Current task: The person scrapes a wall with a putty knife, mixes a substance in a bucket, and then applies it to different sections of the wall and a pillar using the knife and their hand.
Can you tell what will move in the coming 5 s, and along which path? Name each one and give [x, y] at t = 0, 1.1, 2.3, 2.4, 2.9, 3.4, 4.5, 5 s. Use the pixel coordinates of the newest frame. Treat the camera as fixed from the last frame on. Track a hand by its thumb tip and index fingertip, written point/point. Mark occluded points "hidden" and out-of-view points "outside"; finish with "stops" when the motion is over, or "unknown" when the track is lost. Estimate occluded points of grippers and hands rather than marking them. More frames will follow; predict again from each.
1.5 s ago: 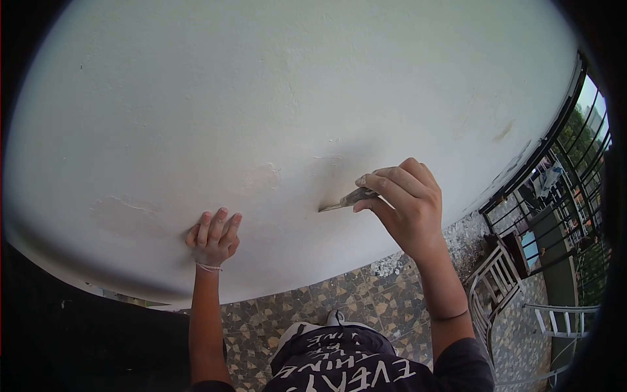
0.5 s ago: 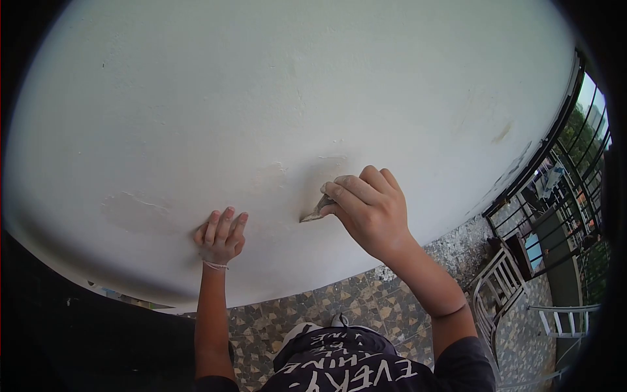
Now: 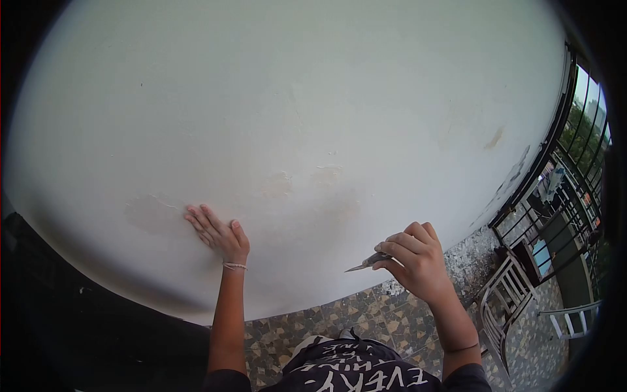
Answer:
metal putty knife with dark handle: [369, 262] outside hidden hidden hidden hidden hidden [594, 225]
left hand: [233, 219]/[202, 204] [289, 364]/[288, 356] [531, 380]/[537, 374] [535, 373]/[540, 366] [568, 338]/[571, 332] [574, 322]/[574, 318] [593, 239]/[593, 236] [587, 215]/[586, 212]
right hand: [379, 265]/[384, 249] outside unknown

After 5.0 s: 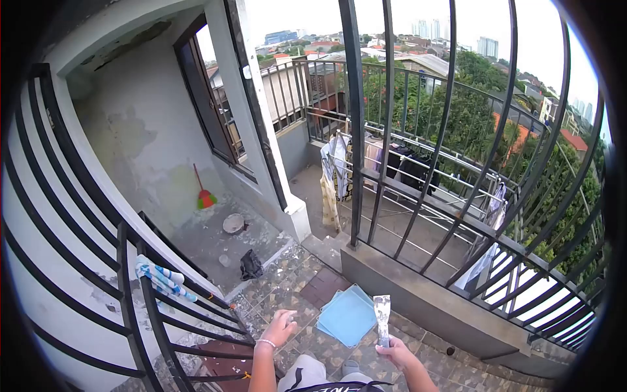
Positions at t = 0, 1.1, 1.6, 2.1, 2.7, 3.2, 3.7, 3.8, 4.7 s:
metal putty knife with dark handle: [383, 321] [304, 225] [302, 138] [294, 120] [271, 107] [265, 94] stops
left hand: [295, 324]/[294, 312] [234, 224]/[237, 220] [250, 124]/[244, 120] [245, 108]/[231, 106] [251, 107]/[238, 104] [258, 93]/[242, 95] [272, 97]/[266, 96] [273, 97]/[268, 96] [271, 104]/[266, 103]
right hand: [376, 348]/[375, 343] [289, 245]/[294, 242] [295, 152]/[298, 149] [293, 128]/[293, 125] [275, 111]/[273, 110] [270, 100]/[268, 99] [274, 106]/[272, 104] [272, 102]/[270, 102] [269, 100]/[272, 95]

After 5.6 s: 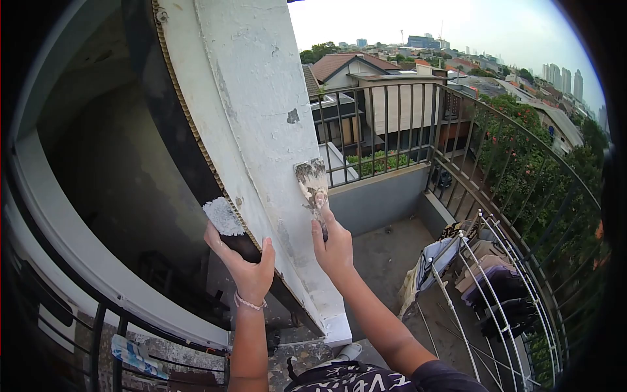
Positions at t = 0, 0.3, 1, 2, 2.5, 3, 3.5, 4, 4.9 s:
metal putty knife with dark handle: [318, 198] [325, 242] [316, 170] [441, 309] [449, 314] [445, 310] [441, 306] [431, 305] [337, 262]
left hand: [263, 241]/[211, 217] [266, 243]/[214, 219] [267, 245]/[214, 218] [430, 253]/[418, 238] [435, 244]/[427, 227] unknown
right hand: [315, 225]/[320, 202] [322, 261]/[327, 241] [312, 199]/[320, 169] [427, 327]/[449, 317] [434, 328]/[449, 325] unknown

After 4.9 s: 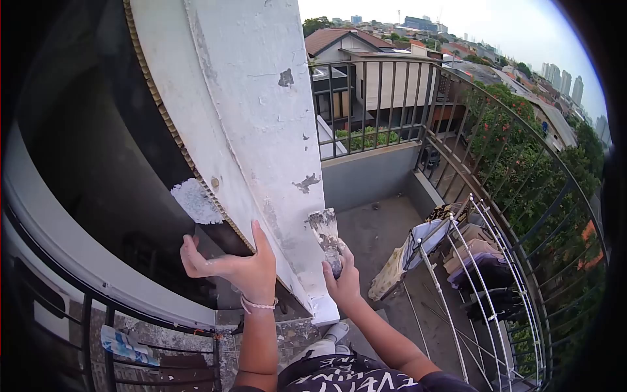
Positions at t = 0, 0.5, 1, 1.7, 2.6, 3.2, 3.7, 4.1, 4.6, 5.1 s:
metal putty knife with dark handle: [329, 245] [312, 201] [318, 212] [302, 162] [304, 159] [301, 179] [303, 174] [278, 58] outside outside
left hand: [249, 224]/[190, 234] [256, 229]/[201, 222] [255, 252]/[244, 224] [254, 254]/[243, 228] [254, 254]/[243, 227] [253, 253]/[242, 234] [255, 252]/[241, 235] stops
right hand: [324, 264]/[341, 245] [308, 225]/[313, 195] [313, 233]/[318, 205] [293, 188]/[298, 154] [301, 190]/[300, 170] [300, 203]/[300, 185] [298, 196]/[301, 179] [269, 85]/[279, 74] [255, 7]/[263, 11] [264, 18]/[275, 13]

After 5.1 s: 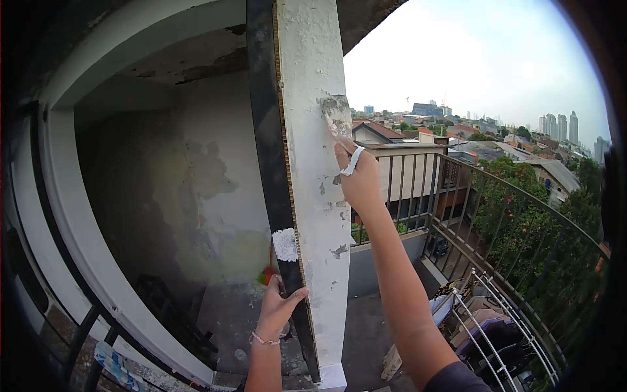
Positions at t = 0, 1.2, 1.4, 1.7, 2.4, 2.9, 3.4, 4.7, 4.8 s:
metal putty knife with dark handle: [341, 129] [344, 323] [348, 335] [359, 327] [347, 264] [339, 268] [341, 143] [350, 140] [343, 149]
right hand: [338, 147]/[339, 141] [344, 338]/[360, 318] [349, 350]/[361, 340] [363, 336]/[369, 329] [346, 269]/[351, 258] [340, 271]/[345, 260] [351, 120]/[354, 102] [350, 120]/[353, 110] [344, 130]/[346, 120]

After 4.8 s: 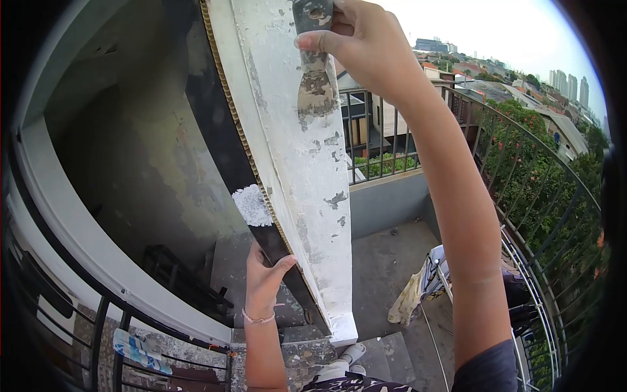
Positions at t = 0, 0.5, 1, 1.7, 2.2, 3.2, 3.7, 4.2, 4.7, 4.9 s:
metal putty knife with dark handle: [315, 61] [320, 57] [314, 102] [335, 113] [330, 172] [338, 210] [331, 222] [325, 225] [336, 233] [364, 231]
left hand: [297, 255]/[282, 234] [297, 254]/[280, 234] [295, 255]/[273, 239] [301, 257]/[281, 244] [301, 255]/[283, 243] [304, 260]/[281, 245] [301, 267]/[279, 249] [303, 265]/[282, 248] [305, 266]/[286, 250] [305, 265]/[288, 250]
right hand: [310, 31]/[315, 19] [304, 40]/[318, 25] [297, 80]/[314, 63] [318, 115]/[332, 99] [320, 176]/[332, 157] [331, 220]/[336, 203] [333, 230]/[335, 213] [327, 236]/[328, 222] [332, 236]/[339, 226] [366, 218]/[369, 207]

